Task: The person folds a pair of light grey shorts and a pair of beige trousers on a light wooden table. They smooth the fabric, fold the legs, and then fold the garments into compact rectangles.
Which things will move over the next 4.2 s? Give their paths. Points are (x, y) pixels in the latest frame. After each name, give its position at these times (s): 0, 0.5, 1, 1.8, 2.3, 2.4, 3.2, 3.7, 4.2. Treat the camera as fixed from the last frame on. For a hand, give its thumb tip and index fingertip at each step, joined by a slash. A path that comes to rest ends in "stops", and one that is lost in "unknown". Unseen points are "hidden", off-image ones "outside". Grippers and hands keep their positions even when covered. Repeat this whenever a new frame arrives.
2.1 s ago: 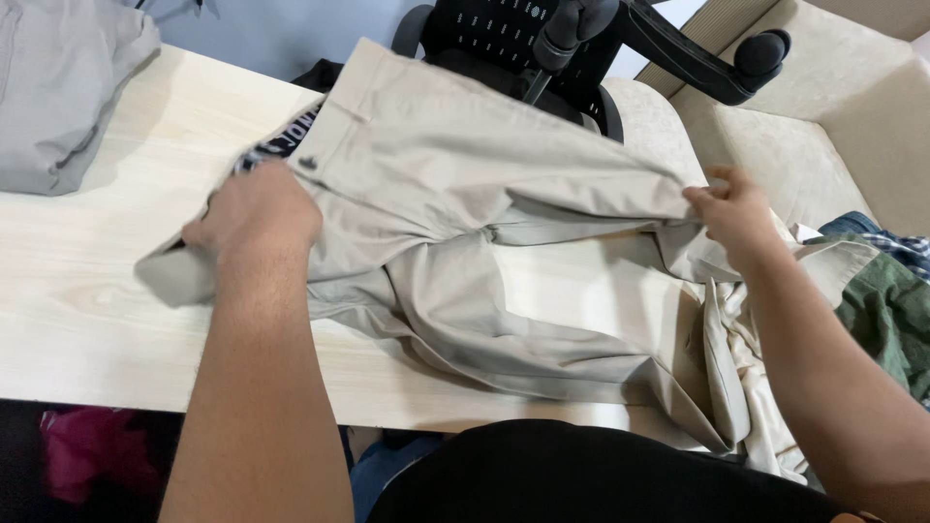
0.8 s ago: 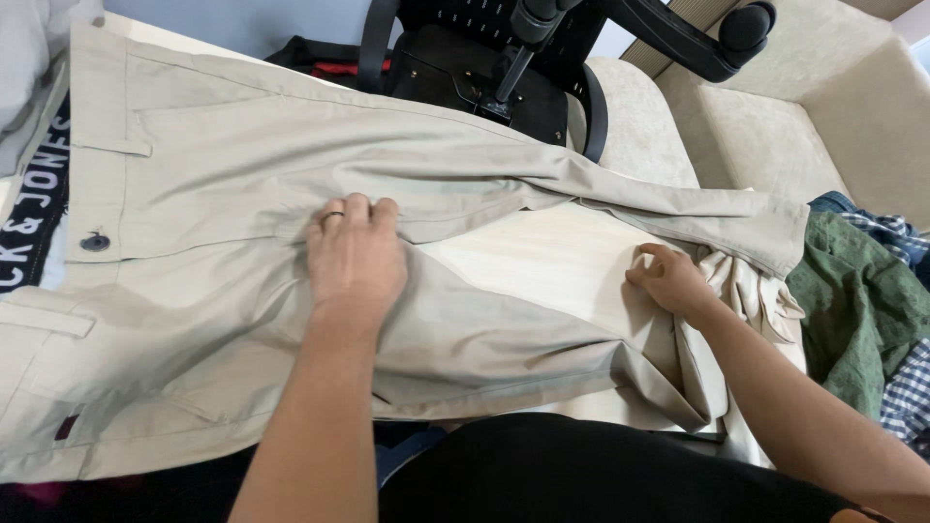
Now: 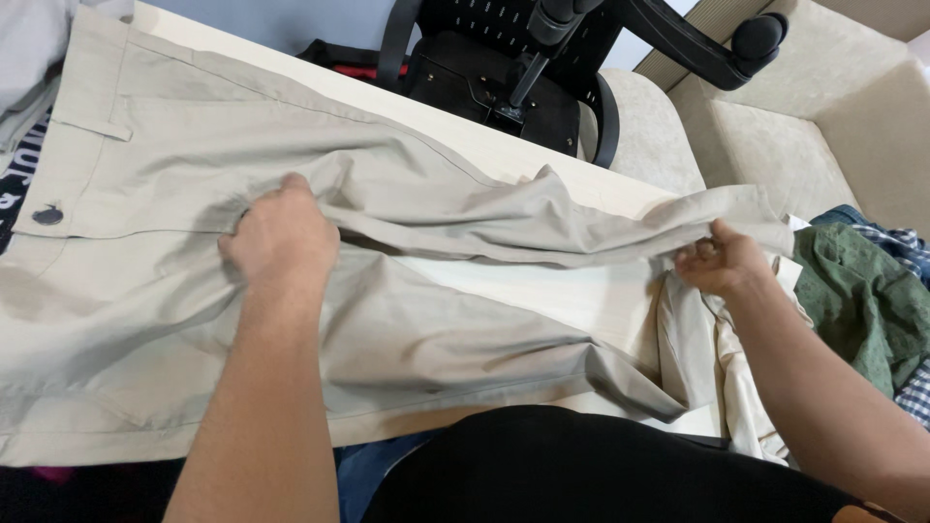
beige trousers: (349, 244) (367, 261) (369, 281) (363, 288) (355, 302) (352, 306) (361, 343) (353, 333) (369, 327)
left hand: (306, 216)/(303, 196) (339, 265)/(369, 250) (376, 262)/(349, 195) (379, 216)/(315, 186) (307, 192)/(293, 153) (316, 193)/(302, 154) (251, 176)/(242, 156) (396, 210)/(370, 168) (410, 227)/(372, 183)
right hand: (721, 222)/(705, 226) (783, 244)/(781, 242) (615, 268)/(620, 245) (561, 299)/(574, 256) (625, 270)/(636, 261) (622, 273)/(643, 252) (683, 266)/(704, 245) (651, 284)/(676, 248) (647, 281)/(666, 253)

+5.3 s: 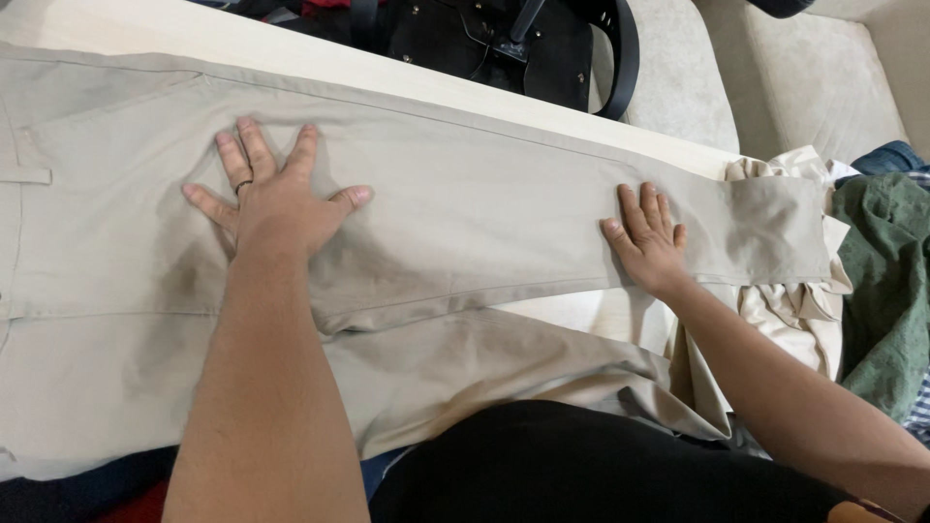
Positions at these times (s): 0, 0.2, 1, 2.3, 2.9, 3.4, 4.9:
beige trousers: (356, 308) (358, 309) (359, 308) (368, 273) (380, 262) (382, 281) (385, 246)
left hand: (369, 192)/(309, 130) (357, 172)/(288, 107) (358, 162)/(297, 85) (454, 248)/(412, 199) (457, 268)/(430, 215) (355, 298)/(333, 259) (295, 161)/(238, 88)
right hand: (606, 224)/(626, 188) (627, 207)/(654, 175) (626, 213)/(668, 173) (625, 237)/(648, 200) (605, 274)/(624, 229) (589, 312)/(611, 269) (615, 228)/(636, 209)

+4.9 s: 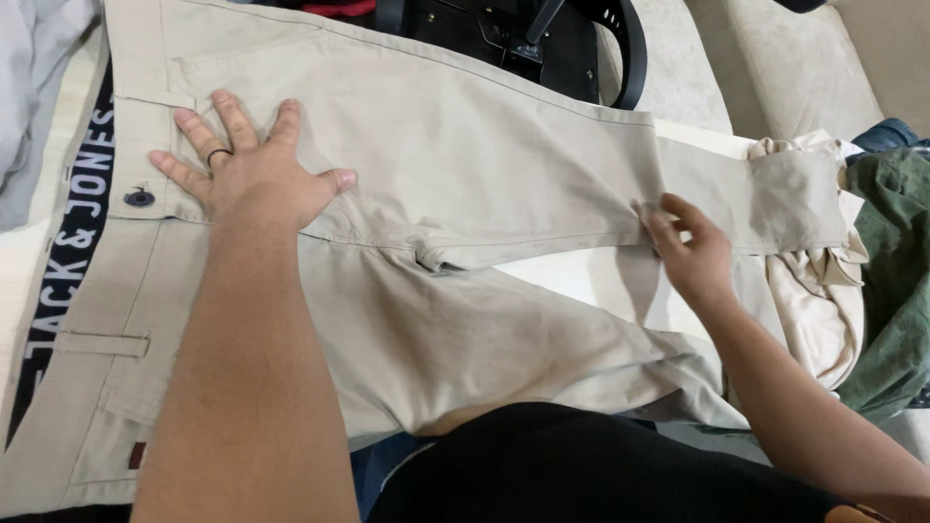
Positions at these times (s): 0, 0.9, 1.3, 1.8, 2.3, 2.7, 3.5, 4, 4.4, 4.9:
beige trousers: (436, 254) (410, 269) (416, 260) (428, 263) (411, 266) (446, 272) (434, 281) (443, 304) (460, 327) (458, 292)
left hand: (354, 175)/(292, 106) (426, 222)/(391, 182) (442, 234)/(412, 191) (441, 237)/(411, 194) (471, 253)/(444, 207) (440, 302)/(402, 255) (270, 396)/(160, 409) (354, 416)/(353, 407) (324, 473)/(334, 412) (587, 469)/(587, 448)
right hand: (655, 222)/(669, 203) (791, 215)/(817, 218) (792, 219)/(799, 231) (852, 217)/(883, 216) (653, 259)/(664, 223) (619, 357)/(627, 330) (644, 390)/(619, 397) (674, 455)/(628, 425) (692, 429)/(683, 399) (669, 393)/(670, 374)

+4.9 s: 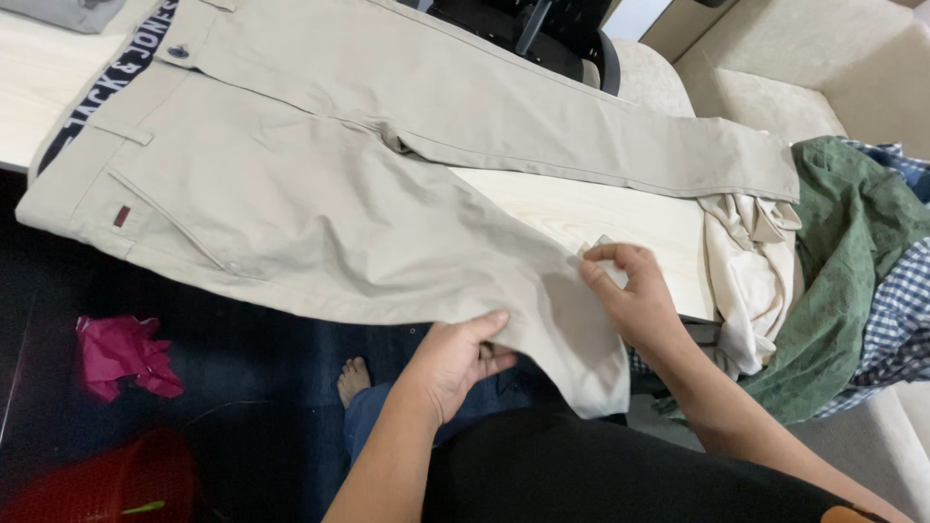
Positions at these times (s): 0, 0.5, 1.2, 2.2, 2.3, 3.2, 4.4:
beige trousers: (414, 153) (412, 150) (404, 160) (396, 153) (395, 158) (395, 165) (448, 136)
left hand: (507, 305)/(517, 312) (514, 260)/(530, 268) (551, 242)/(533, 253) (508, 170)/(502, 158) (476, 144)/(479, 156) (383, 166)/(395, 187) (410, 27)/(406, 27)
right hand: (586, 262)/(590, 253) (516, 325)/(544, 294) (583, 268)/(584, 261) (575, 249)/(577, 212) (598, 244)/(591, 211) (750, 198)/(738, 180) (813, 184)/(815, 201)

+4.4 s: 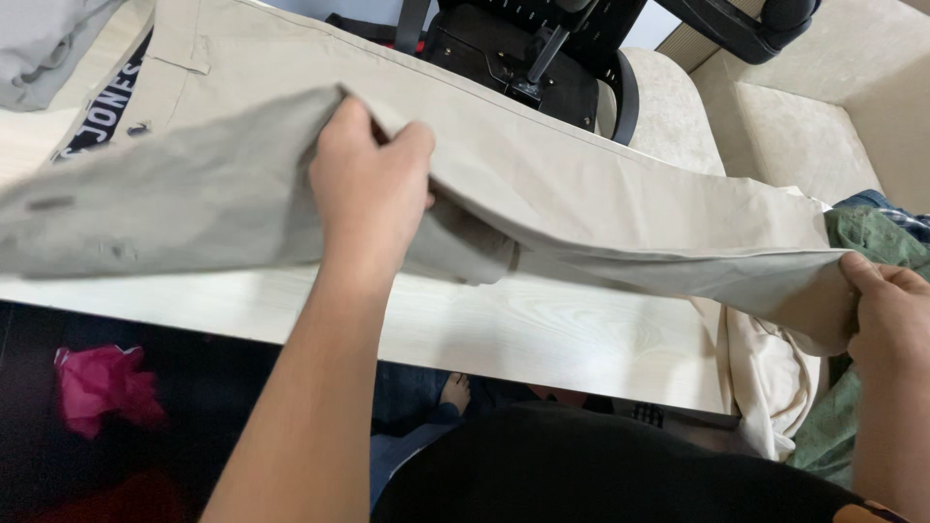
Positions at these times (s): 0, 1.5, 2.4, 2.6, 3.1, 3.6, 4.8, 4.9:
beige trousers: (458, 203) (452, 203) (460, 208) (461, 222) (453, 247) (451, 255) (466, 219) (468, 220)
left hand: (418, 133)/(413, 126) outside/(87, 41) (248, 192)/(178, 191) (242, 211)/(167, 197) (300, 244)/(254, 199) (304, 240)/(273, 208) (238, 105)/(251, 90) (239, 105)/(253, 93)
right hand: (854, 258)/(855, 274) (869, 260)/(873, 259) (600, 273)/(605, 262) (615, 278)/(624, 272) (612, 256)/(620, 228) (625, 227)/(629, 226) (556, 159)/(558, 165) (548, 158)/(549, 164)

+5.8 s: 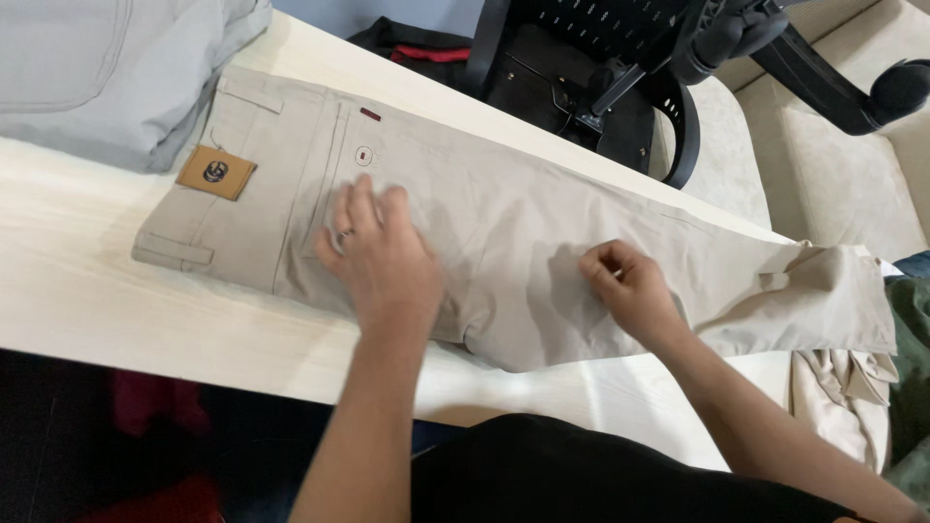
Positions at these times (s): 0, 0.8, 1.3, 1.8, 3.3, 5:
beige trousers: (516, 254) (546, 282) (556, 285) (562, 272) (505, 237) (352, 228)
left hand: (406, 235)/(403, 203) (508, 356)/(467, 337) (510, 325)/(475, 308) (492, 287)/(489, 283) (457, 276)/(425, 219) (151, 172)/(134, 133)
right hand: (588, 270)/(589, 271) (578, 401)/(561, 385) (568, 419)/(546, 368) (518, 360)/(507, 290) (573, 287)/(563, 290) (628, 317)/(617, 305)

